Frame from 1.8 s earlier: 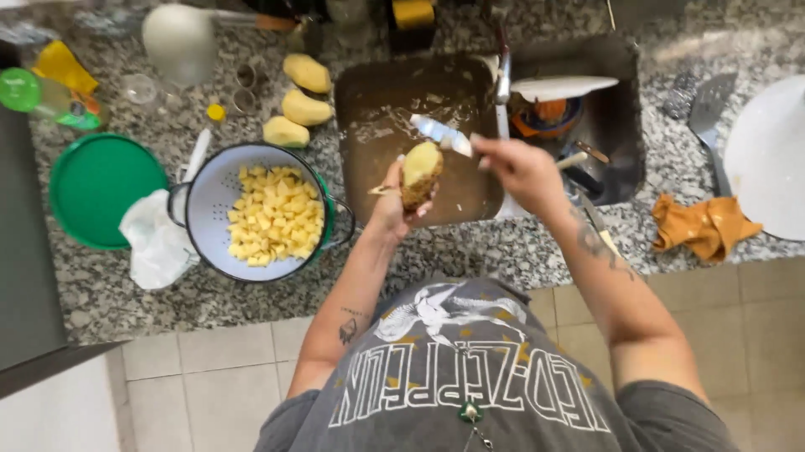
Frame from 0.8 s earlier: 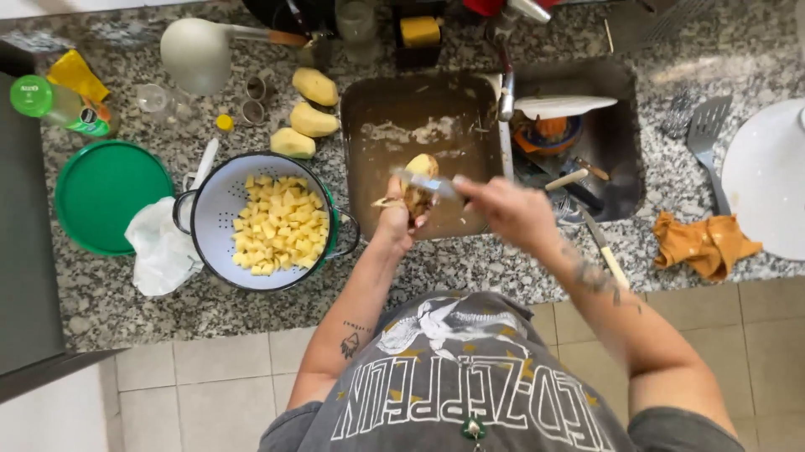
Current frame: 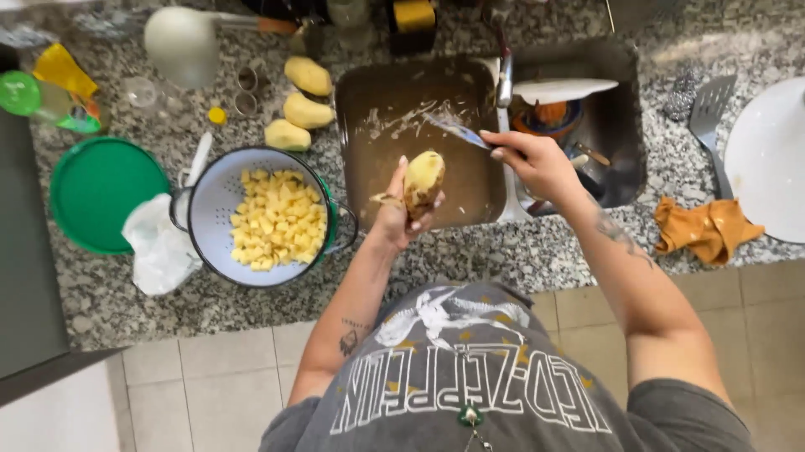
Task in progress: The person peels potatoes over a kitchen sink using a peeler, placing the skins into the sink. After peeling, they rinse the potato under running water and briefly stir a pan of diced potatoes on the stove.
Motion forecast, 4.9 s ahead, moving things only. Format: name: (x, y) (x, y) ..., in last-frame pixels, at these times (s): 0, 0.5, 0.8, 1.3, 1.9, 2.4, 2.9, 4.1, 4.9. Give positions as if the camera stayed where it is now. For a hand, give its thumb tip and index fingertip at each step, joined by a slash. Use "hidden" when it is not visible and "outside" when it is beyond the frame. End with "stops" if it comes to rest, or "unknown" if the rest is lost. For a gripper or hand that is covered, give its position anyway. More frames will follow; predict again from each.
potato: (423, 183) (421, 175) (420, 180) (420, 175) (420, 180) (420, 182) (421, 175) (420, 181) (440, 193)
black-handled metal peeler: (481, 141) (484, 133) (482, 133) (458, 168) (491, 134) (487, 135) (460, 170) (450, 188) (468, 154)
left hand: (401, 160)/(433, 184) (398, 154)/(435, 173) (397, 156)/(435, 176) (396, 151)/(430, 165) (399, 159)/(429, 176) (396, 158)/(435, 173) (396, 156)/(429, 170) (403, 158)/(432, 176) (466, 220)/(440, 181)
right hand: (495, 153)/(485, 138) (499, 153)/(488, 138) (507, 155)/(492, 140) (470, 185)/(464, 165) (507, 152)/(497, 136) (500, 152)/(493, 135) (477, 181)/(464, 167) (469, 199)/(459, 184) (484, 173)/(476, 155)

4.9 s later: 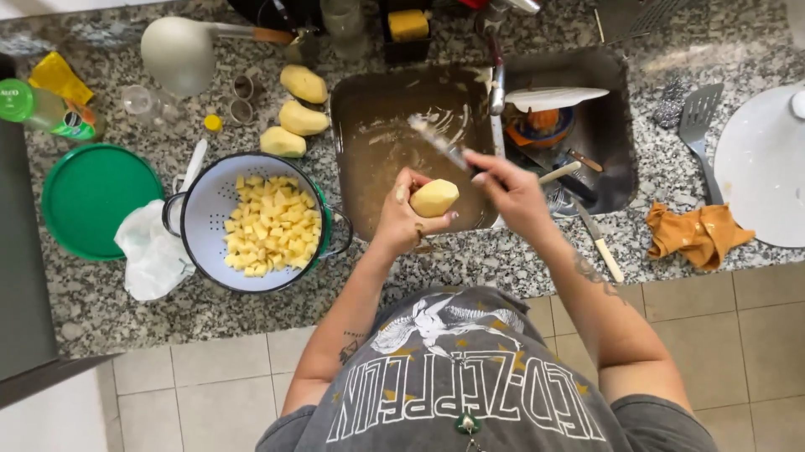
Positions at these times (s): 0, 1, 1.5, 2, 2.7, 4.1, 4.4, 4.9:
potato: (434, 197) (438, 193) (424, 186) (418, 188) (413, 186) (414, 187) (411, 181) (410, 178)
black-handled metal peeler: (460, 158) (448, 160) (474, 166) (452, 174) (445, 174) (452, 173) (448, 162) (462, 146)
left hand: (459, 224)/(434, 186) (460, 225)/(451, 163) (406, 158)/(422, 168) (395, 161)/(411, 174) (397, 165)/(411, 177) (414, 190)/(415, 163) (401, 159)/(416, 164) (391, 160)/(418, 171)
right hand: (477, 177)/(468, 159) (460, 185)/(457, 161) (492, 183)/(479, 174) (475, 187)/(452, 175) (476, 185)/(451, 179) (476, 183)/(456, 172) (464, 180)/(454, 160) (478, 168)/(467, 150)

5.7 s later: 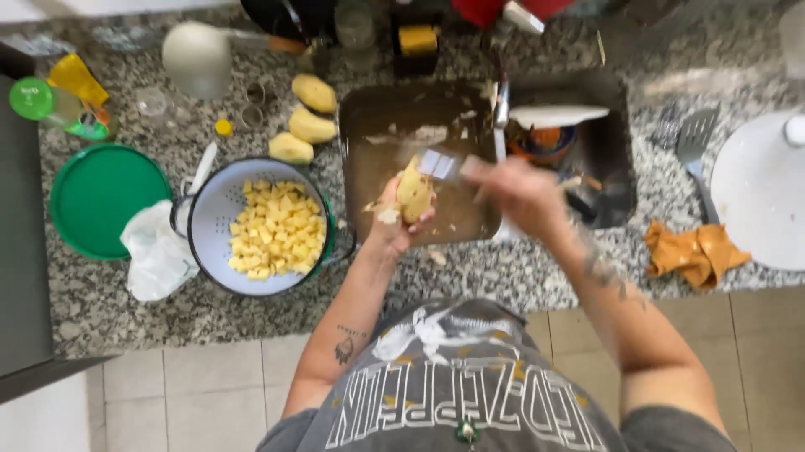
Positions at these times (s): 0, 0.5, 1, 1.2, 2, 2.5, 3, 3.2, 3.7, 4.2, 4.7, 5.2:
potato: (413, 191) (421, 193) (422, 201) (422, 193) (422, 180) (422, 185) (422, 187) (428, 184) (424, 184) stops
black-handled metal peeler: (459, 168) (469, 159) (463, 174) (483, 151) (448, 190) (479, 156) (491, 142) (459, 174) (476, 154) (469, 154) (468, 154) (476, 157)
left hand: (402, 172)/(426, 183) (414, 168)/(431, 187) (417, 166)/(427, 182) (416, 164)/(434, 183) (398, 160)/(431, 175) (404, 161)/(435, 169) (403, 162)/(438, 174) (408, 161)/(437, 173) (397, 165)/(429, 172) stops
right hand: (492, 183)/(476, 181) (493, 171)/(477, 167) (487, 189)/(468, 178) (505, 168)/(489, 166) (469, 211)/(458, 192) (494, 177)/(485, 156) (506, 164)/(500, 145) (475, 192)/(465, 171) (491, 176)/(480, 155) (485, 174)/(473, 154) (484, 172)/(471, 159) (488, 178)/(481, 157)

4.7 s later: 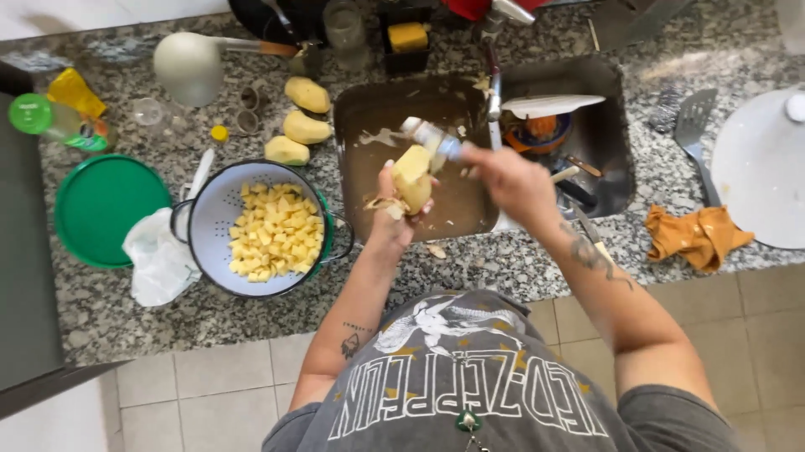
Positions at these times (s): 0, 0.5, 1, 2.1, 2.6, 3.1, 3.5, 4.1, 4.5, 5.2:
black-handled metal peeler: (457, 149) (465, 152) (464, 142) (441, 179) (480, 129) (448, 182) (488, 127) (443, 181) (446, 184) (464, 142)
left hand: (384, 161)/(421, 168) (383, 163)/(422, 172) (382, 159)/(423, 169) (391, 168)/(417, 173) (383, 165)/(422, 177) (395, 168)/(416, 177) (395, 171)/(416, 184) (394, 172)/(418, 175) (397, 172)/(418, 180) (400, 175)/(412, 172)
right hand: (474, 167)/(460, 155) (478, 173)/(470, 152) (480, 163)/(467, 144) (465, 194)/(443, 180) (495, 152)/(484, 133) (469, 197)/(453, 187) (510, 146)/(498, 130) (467, 199)/(449, 183) (467, 198)/(451, 186) (487, 161)/(469, 146)

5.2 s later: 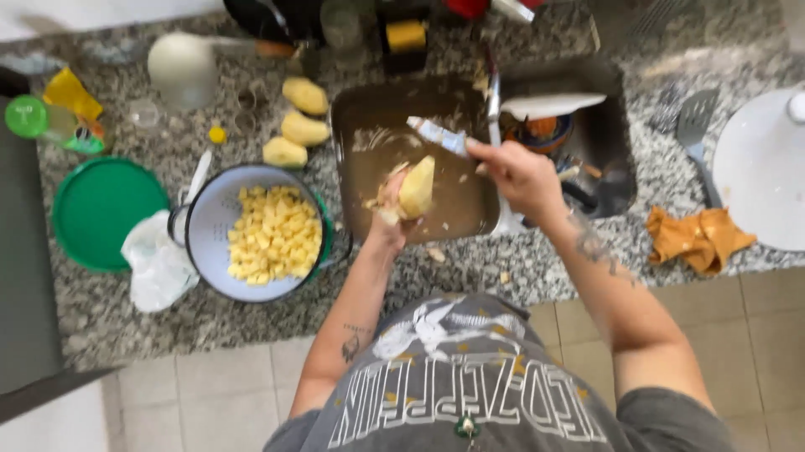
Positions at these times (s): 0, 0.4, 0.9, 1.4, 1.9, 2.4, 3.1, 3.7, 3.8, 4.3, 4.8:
potato: (416, 187) (427, 180) (426, 182) (398, 196) (375, 215) (432, 217) (492, 129) (479, 131) (476, 133) (477, 144) (475, 145)
black-handled metal peeler: (463, 144) (469, 139) (471, 168) (514, 236) (450, 251) (530, 159) outside (531, 99) (522, 109) (521, 111) (552, 93)
left hand: (399, 177)/(411, 173) (448, 199)/(432, 163) (439, 206)/(425, 161) (415, 215)/(394, 181) (394, 236)/(376, 202) (440, 202)/(434, 205) (480, 100)/(495, 117) (461, 104)/(471, 114) (468, 108)/(468, 110) (450, 118)/(450, 116) (470, 117)/(468, 128)
right hand: (487, 164)/(468, 149) (483, 165)/(473, 141) (490, 189)/(473, 172) (516, 237)/(512, 249) (446, 243)/(444, 265) (503, 177)/(526, 157) (535, 5)/outside (499, 112)/(480, 125) (495, 113)/(472, 124) (491, 123)/(480, 131) (517, 128)/(510, 128)

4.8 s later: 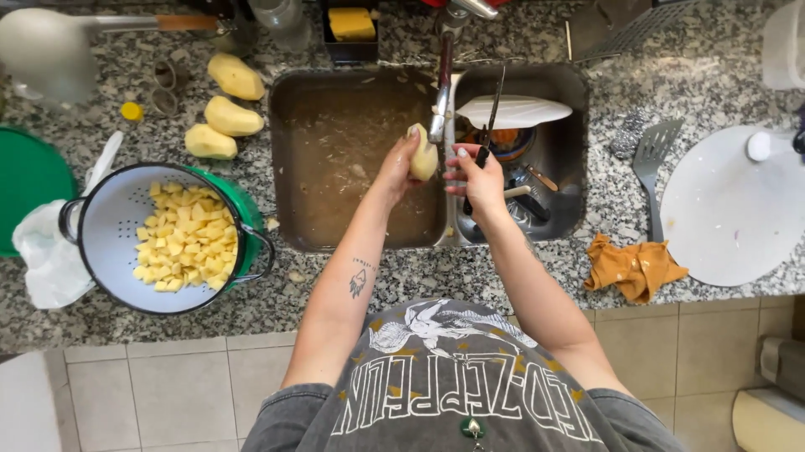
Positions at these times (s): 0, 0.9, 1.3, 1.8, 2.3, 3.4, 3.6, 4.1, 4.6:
potato: (424, 156) (426, 185) (423, 183) (437, 173) (421, 173) (351, 239) (331, 239) (285, 212) (292, 276)
black-handled metal peeler: (487, 138) (442, 168) (445, 168) (503, 55) hidden (580, 245) stops
cream-handled knife: (537, 265) (537, 265) (537, 265) (537, 265) (537, 265) hidden hidden (393, 181) (396, 254)
left hand: (418, 127)/(420, 134) (420, 147)/(422, 148) (436, 151)/(429, 150) (450, 152)/(442, 143) (438, 159)/(425, 148) (371, 234)/(349, 218) (361, 250)/(331, 222) (264, 192)/(281, 175) (285, 275)/(296, 234)
right hand: (463, 151)/(458, 148) (426, 175)/(434, 164) (456, 188)/(456, 165) (497, 75)/(509, 43) unknown

